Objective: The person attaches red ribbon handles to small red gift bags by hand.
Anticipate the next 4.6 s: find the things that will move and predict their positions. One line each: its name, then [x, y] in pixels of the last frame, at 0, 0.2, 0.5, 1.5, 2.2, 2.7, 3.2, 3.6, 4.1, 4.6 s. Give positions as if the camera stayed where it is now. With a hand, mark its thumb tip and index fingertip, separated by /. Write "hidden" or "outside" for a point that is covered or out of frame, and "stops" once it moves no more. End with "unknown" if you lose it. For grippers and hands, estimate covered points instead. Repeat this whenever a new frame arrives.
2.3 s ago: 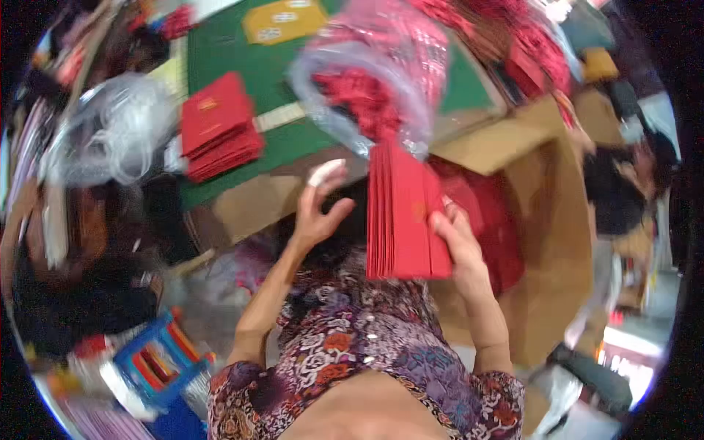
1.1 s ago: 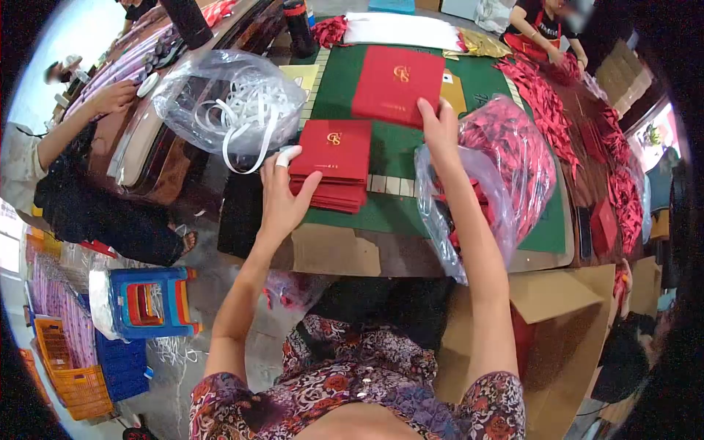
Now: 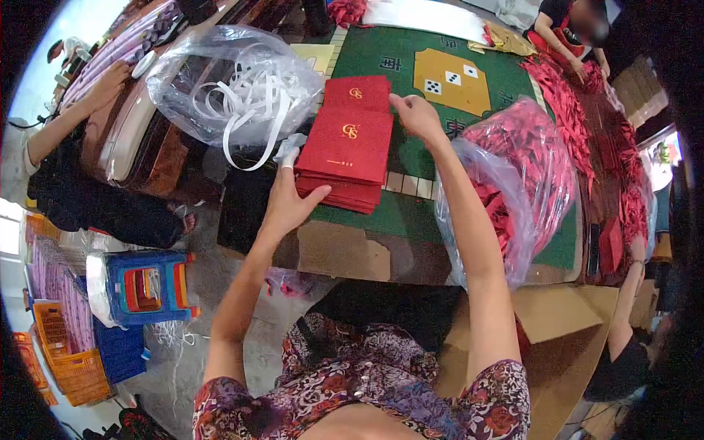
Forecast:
stack of flat red gift bags: [347, 145] [347, 145] [353, 141] [381, 97] [362, 99] stops
crumpled white tissue: [290, 145] hidden hidden hidden [293, 150] [280, 169] hidden hidden hidden outside
left hand: [326, 188]/[297, 148] [324, 179]/[300, 133] [323, 176]/[322, 134] [343, 125]/[360, 98] [287, 165]/[287, 150] [277, 184]/[275, 176] [324, 429]/[319, 408] outside unknown
right hand: [381, 102]/[398, 115] [374, 124]/[387, 132] [376, 126]/[383, 128] [402, 84]/[397, 85] [382, 87]/[396, 82] [366, 157]/[365, 138] outside outside outside outside

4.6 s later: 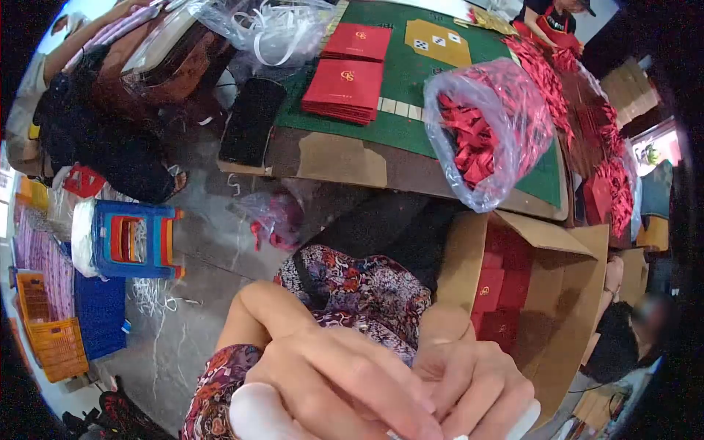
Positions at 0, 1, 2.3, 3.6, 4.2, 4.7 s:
small red gift bag: [345, 85] [345, 83] [402, 138] [402, 138] [407, 142] [407, 166]
crumpled white tissue: [424, 436] [301, 72] [296, 75] stops
left hand: outside [293, 79]/[301, 72] [442, 100]/[436, 69] [514, 158]/[529, 134] [409, 114]/[414, 108] [414, 142]/[411, 129]
right hand: outside [368, 111]/[364, 97] [470, 155]/[482, 138] [468, 147]/[471, 140] [442, 149]/[446, 146] [431, 146]/[436, 148]

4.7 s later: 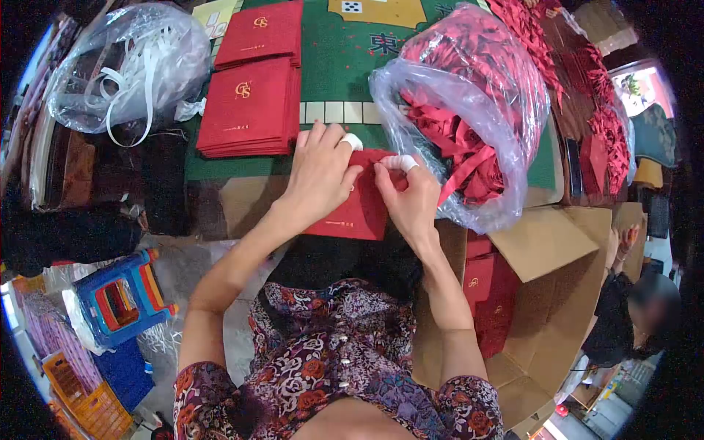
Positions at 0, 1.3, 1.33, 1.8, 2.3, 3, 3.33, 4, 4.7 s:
small red gift bag: [352, 196] [361, 204] [361, 205] [357, 215] [339, 206] [339, 216] [347, 208] [353, 200] [348, 195]
red ribbon handle: [398, 179] [397, 192] [397, 193] [387, 214] [404, 225] [398, 213] [399, 215] [406, 211] [359, 209]
left hand: [354, 166]/[347, 149] [356, 176]/[360, 162] [358, 177]/[361, 163] [362, 190]/[363, 179] [356, 196]/[366, 187] [369, 197]/[367, 182] [366, 184]/[360, 170] [365, 183]/[360, 168] [337, 215]/[338, 206]
right hand: [379, 167]/[386, 166] [383, 181]/[390, 175] [383, 181]/[390, 174] [392, 171]/[395, 163] [382, 179]/[378, 172] [374, 156]/[371, 158] [405, 141]/[400, 138] [408, 188]/[409, 191] [408, 185]/[420, 176]

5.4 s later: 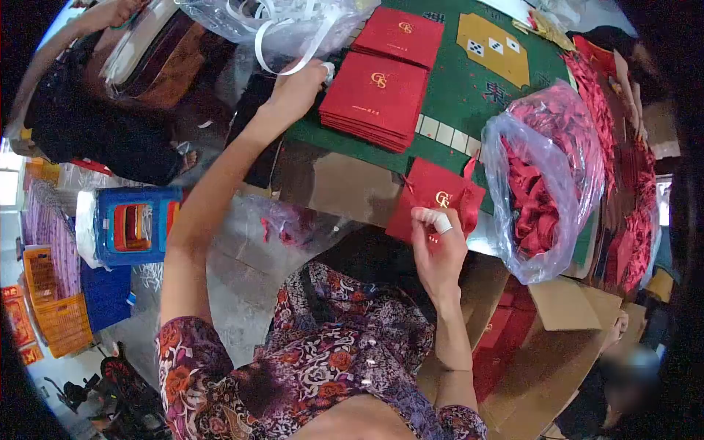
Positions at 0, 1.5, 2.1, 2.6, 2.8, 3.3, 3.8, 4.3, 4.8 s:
small red gift bag: [436, 206] [436, 206] [436, 206] [436, 206] [436, 206] [436, 206] [437, 210] [436, 211] [439, 224]
crumpled white tissue: [328, 73] [342, 310] [352, 237] [374, 412] [340, 283] [318, 66] [318, 74] stops
left hand: [327, 75]/[326, 75] [353, 328]/[355, 302] [350, 240]/[349, 225] outside [329, 275]/[328, 265] [307, 64]/[307, 59] [305, 82]/[316, 73] [416, 181]/[431, 159] [421, 190]/[431, 179]
right hand: [420, 221]/[420, 213] [358, 310]/[359, 296] [367, 245]/[369, 223] outside [362, 284]/[358, 261] [429, 262]/[428, 251] [416, 188]/[422, 177] [457, 213]/[462, 203] [450, 203]/[453, 196]

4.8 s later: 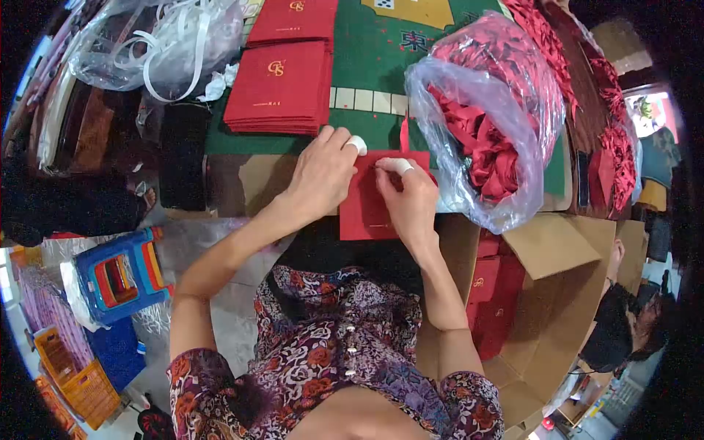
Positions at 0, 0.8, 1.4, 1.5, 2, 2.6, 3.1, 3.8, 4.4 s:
small red gift bag: [381, 196] [396, 195] [401, 186] [395, 186] [379, 209] [379, 215] [377, 211] [378, 210] [390, 195]
red ribbon handle: [396, 178] [394, 184] [414, 173] [411, 171] [386, 219] [383, 219] [381, 208] [382, 210] [390, 215]
left hand: [348, 167]/[354, 152] [364, 164]/[366, 159] [379, 172]/[376, 162] [380, 172]/[371, 158] [372, 190]/[372, 178] [366, 189]/[367, 173] [372, 150]/[360, 139] [390, 149]/[386, 137] [370, 169]/[359, 135]
right hand: [383, 171]/[384, 163] [381, 176]/[385, 166] [396, 169]/[395, 161] [392, 166]/[391, 154] [392, 173]/[391, 171] [380, 143]/[380, 146] [406, 140]/[416, 144] [401, 145]/[397, 144] [424, 135]/[419, 137]

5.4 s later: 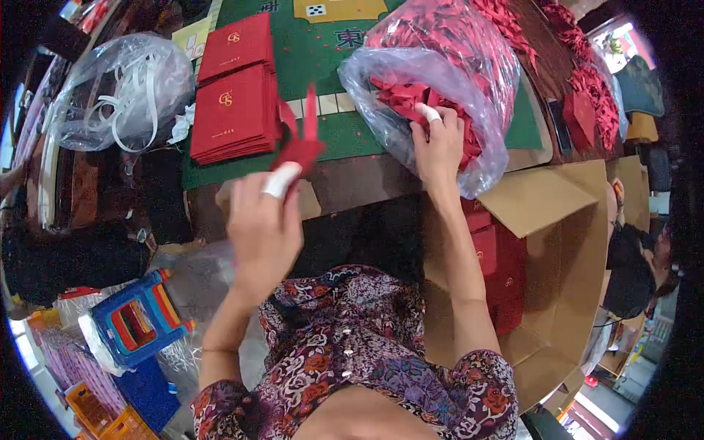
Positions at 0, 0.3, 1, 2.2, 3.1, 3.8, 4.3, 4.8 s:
small red gift bag: [295, 163] [319, 191] [330, 193] [331, 195] [327, 198] [315, 195] [333, 197] [321, 200]
red ribbon handle: [301, 115] [330, 124] [323, 127] [323, 127] [323, 127] [327, 126] [322, 126] [316, 121]
red ribbon handle: hidden hidden [351, 183] [344, 193] [348, 190] [356, 196] [345, 167] [303, 179]
left hand: [290, 195]/[291, 167] [361, 218]/[355, 185] [303, 166]/[316, 164] [335, 167]/[333, 151] [337, 172]/[338, 164] [338, 188]/[341, 177] [334, 160]/[332, 153] [308, 154]/[301, 134]
right hand: [417, 124]/[423, 106] [413, 125]/[417, 119] [347, 188]/[351, 177] [362, 173]/[366, 164] [356, 171]/[361, 163] [361, 169]/[364, 169] [359, 123]/[362, 120] [313, 154]/[306, 148]

